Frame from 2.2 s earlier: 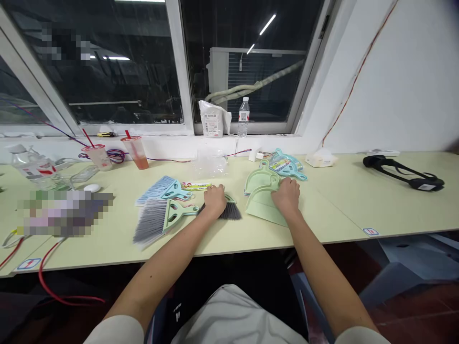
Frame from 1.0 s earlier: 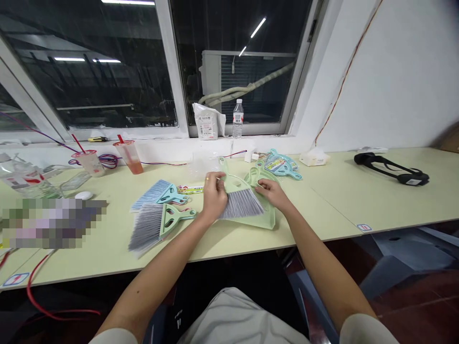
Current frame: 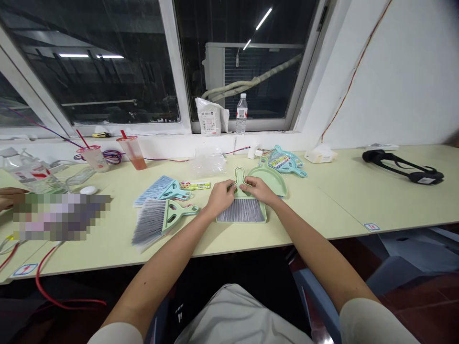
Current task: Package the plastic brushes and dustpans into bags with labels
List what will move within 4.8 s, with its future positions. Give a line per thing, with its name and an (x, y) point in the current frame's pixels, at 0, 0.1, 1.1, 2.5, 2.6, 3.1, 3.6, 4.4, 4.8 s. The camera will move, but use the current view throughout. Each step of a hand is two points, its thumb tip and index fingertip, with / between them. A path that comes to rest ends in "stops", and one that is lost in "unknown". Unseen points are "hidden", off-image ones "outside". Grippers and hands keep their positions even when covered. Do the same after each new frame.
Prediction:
green brush with grey bristles: (241, 202) (241, 202) (246, 180) (246, 177) (247, 177) (250, 173) (249, 175) stops
green dustpan: (244, 206) (244, 206) (248, 183) (249, 181) (249, 180) (251, 176) (250, 177) stops
yellow-green label card: hidden hidden hidden hidden (213, 160) (244, 175) (246, 177) (245, 180) (242, 179)
left hand: (234, 186)/(238, 186) (235, 187)/(239, 187) (231, 175)/(226, 174) (218, 179)/(213, 166) (223, 178)/(220, 163) (250, 197)/(253, 189) (246, 191)/(247, 183) (245, 190)/(245, 182) (226, 177)/(226, 176)

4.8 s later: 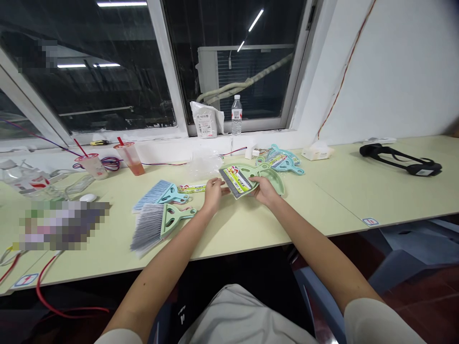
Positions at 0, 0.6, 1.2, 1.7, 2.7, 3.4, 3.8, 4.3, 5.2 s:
green brush with grey bristles: (242, 177) (204, 167) (183, 171) (182, 169) (204, 178) (203, 179) (205, 179) (209, 179) (221, 181)
green dustpan: (244, 180) (207, 168) (186, 172) (185, 170) (207, 179) (206, 181) (207, 180) (212, 180) (223, 183)
yellow-green label card: (238, 180) (201, 167) (178, 171) (176, 169) (200, 179) (199, 180) (199, 181) (205, 179) (215, 181)
clear plastic bag: hidden hidden (218, 162) (222, 165) (235, 175) (232, 177) (235, 172) (230, 179) (232, 183)
left hand: (222, 179)/(223, 178) (193, 171)/(195, 168) (169, 175)/(170, 174) (167, 172)/(168, 172) (190, 182)/(193, 179) (189, 183)/(193, 180) (190, 183)/(193, 182) (195, 182)/(198, 181) (207, 178)/(203, 173)
right hand: (248, 180)/(250, 175) (244, 166)/(244, 165) (211, 159)/(218, 153) unknown

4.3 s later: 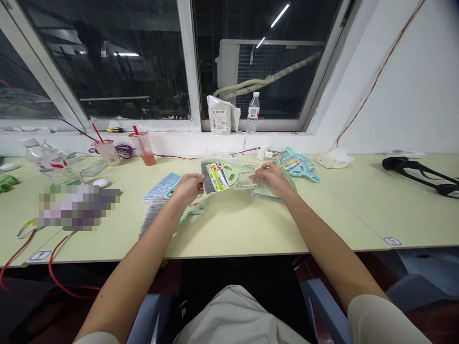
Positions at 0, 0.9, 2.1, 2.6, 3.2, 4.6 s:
green brush with grey bristles: (222, 176) (233, 179) (234, 178) (234, 175) (232, 171) (232, 212)
green dustpan: (224, 178) (235, 181) (236, 180) (236, 177) (233, 173) (233, 214)
yellow-green label card: (217, 176) (226, 179) (228, 177) (229, 174) (227, 169) (229, 203)
clear plastic bag: (242, 179) (244, 183) (244, 181) (241, 179) (236, 174) (231, 210)
left hand: (207, 177)/(209, 177) (219, 175)/(215, 169) (216, 178)/(218, 174) (211, 170)/(208, 167) (215, 166)/(207, 166) (214, 198)/(229, 198)
right hand: (257, 171)/(265, 167) (255, 176)/(252, 171) (255, 169)/(252, 172) (258, 170)/(260, 173) (251, 176)/(254, 176) (242, 197)/(237, 198)

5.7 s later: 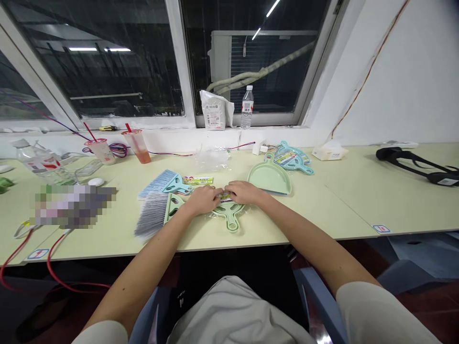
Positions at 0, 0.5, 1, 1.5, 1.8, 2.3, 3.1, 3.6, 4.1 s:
green brush with grey bristles: (228, 207) (227, 207) (227, 206) (227, 207) (224, 206) (224, 199) (262, 154) (275, 143) (253, 156)
green dustpan: (229, 210) (227, 210) (227, 209) (228, 210) (226, 209) (226, 202) (265, 157) (276, 146) (255, 158)
yellow-green label card: (226, 200) (224, 198) (223, 197) (223, 199) (221, 199) (222, 195) (260, 150) (271, 139) (250, 156)
clear plastic bag: (227, 207) (226, 206) (226, 205) (226, 206) (223, 205) (221, 201) (261, 154) (274, 143) (252, 155)
green dustpan: (270, 178) (270, 178) (270, 178) (270, 178) (270, 178) (270, 178) (270, 178) (273, 177) (251, 186)
light blue dustpan: hidden hidden hidden hidden hidden hidden hidden (269, 192) (254, 212)
left hand: (217, 198)/(222, 195) (213, 194)/(212, 196) (210, 192)/(210, 196) (211, 191)/(210, 195) (203, 181)/(203, 184) (202, 181)/(202, 183) (226, 185)/(229, 185) (263, 169)/(260, 166) (242, 185)/(244, 181)
right hand: (232, 194)/(228, 195) (231, 194)/(232, 193) (232, 193)/(232, 193) (232, 193)/(232, 192) (229, 197)/(234, 193) (234, 214)/(234, 201) (280, 169)/(283, 166) (287, 152)/(290, 150) (269, 158)/(268, 153)

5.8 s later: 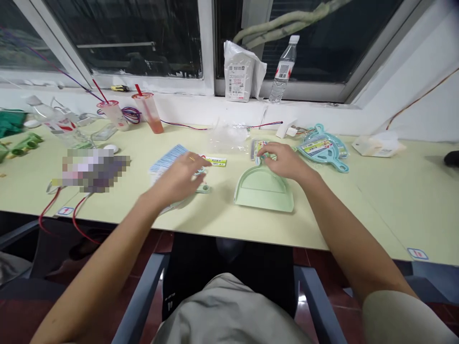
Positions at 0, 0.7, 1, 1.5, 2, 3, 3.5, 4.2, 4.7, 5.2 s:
green dustpan: (264, 189) (262, 190) (263, 189) (277, 199) (256, 187) (266, 176) (264, 179) (261, 179) (264, 175) (263, 174)
green brush with grey bristles: (185, 194) (171, 189) (173, 182) (257, 188) (252, 181) (263, 170) (261, 173) (258, 175) (261, 171) (261, 170)
yellow-green label card: (214, 161) (214, 161) (214, 161) (214, 161) (214, 161) (214, 161) (205, 162) (220, 159) (265, 176) (261, 181)
right hand: (269, 159)/(259, 157) (272, 170)/(267, 167) (275, 168)/(270, 167) (264, 154)/(258, 162) (260, 166)/(257, 167) (279, 164)/(277, 161) (274, 169)/(277, 162) stops

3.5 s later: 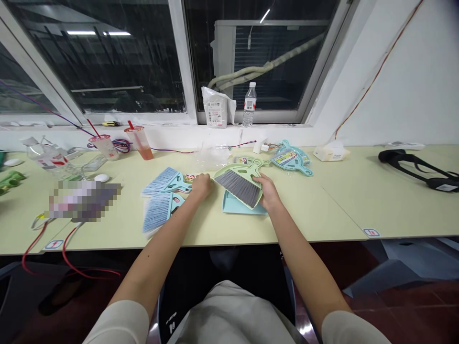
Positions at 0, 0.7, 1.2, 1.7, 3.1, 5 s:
yellow-green label card: (194, 178) (206, 173) (232, 178) (231, 182) (236, 185) hidden
left hand: (210, 181)/(209, 181) (204, 167)/(205, 168) (234, 194)/(234, 197) (234, 198)/(239, 198) (228, 184)/(230, 177) unknown
right hand: (252, 178)/(254, 173) (251, 179)/(252, 173) (249, 181)/(252, 172) (250, 180)/(251, 173) (251, 180)/(252, 175) (244, 155)/(244, 157)

